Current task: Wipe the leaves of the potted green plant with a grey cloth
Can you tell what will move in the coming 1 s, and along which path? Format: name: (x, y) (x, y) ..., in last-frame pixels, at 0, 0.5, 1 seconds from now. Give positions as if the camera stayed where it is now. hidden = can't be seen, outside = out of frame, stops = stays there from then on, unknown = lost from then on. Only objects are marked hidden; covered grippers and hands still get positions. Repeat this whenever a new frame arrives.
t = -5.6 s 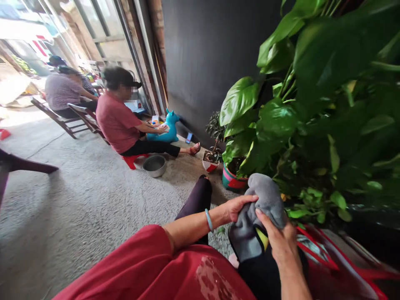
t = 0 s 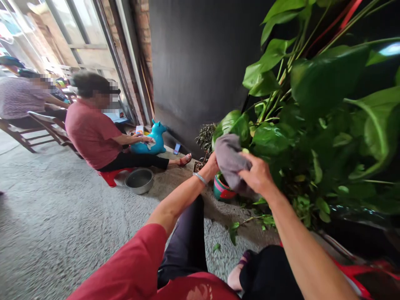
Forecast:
grey cloth: (231, 161) (270, 164) (339, 170)

